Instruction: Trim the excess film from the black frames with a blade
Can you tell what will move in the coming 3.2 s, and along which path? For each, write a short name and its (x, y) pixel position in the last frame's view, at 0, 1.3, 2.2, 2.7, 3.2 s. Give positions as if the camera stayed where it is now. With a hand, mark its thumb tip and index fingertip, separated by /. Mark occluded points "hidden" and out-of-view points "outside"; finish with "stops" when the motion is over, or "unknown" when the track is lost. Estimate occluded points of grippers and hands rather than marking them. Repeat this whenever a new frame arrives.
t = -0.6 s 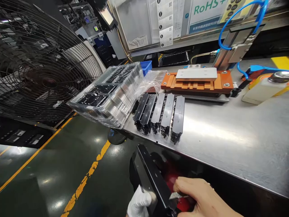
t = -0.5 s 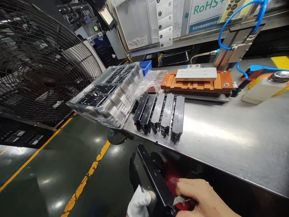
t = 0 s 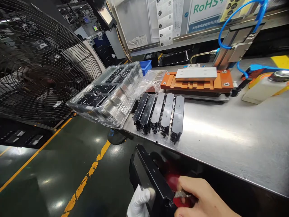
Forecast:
black frame with film: (151, 181) (151, 185) (145, 177) (146, 175) hidden
red-handled blade: (182, 198) (178, 187) (173, 187) (173, 186) (170, 189)
left hand: (149, 190)/(156, 187) (153, 181)/(163, 180) (151, 184)/(146, 174) (150, 177)/(150, 169) unknown
right hand: (172, 213)/(189, 208) (170, 192)/(178, 189) (162, 200)/(172, 193) (161, 191)/(173, 191) (167, 179)/(161, 182)

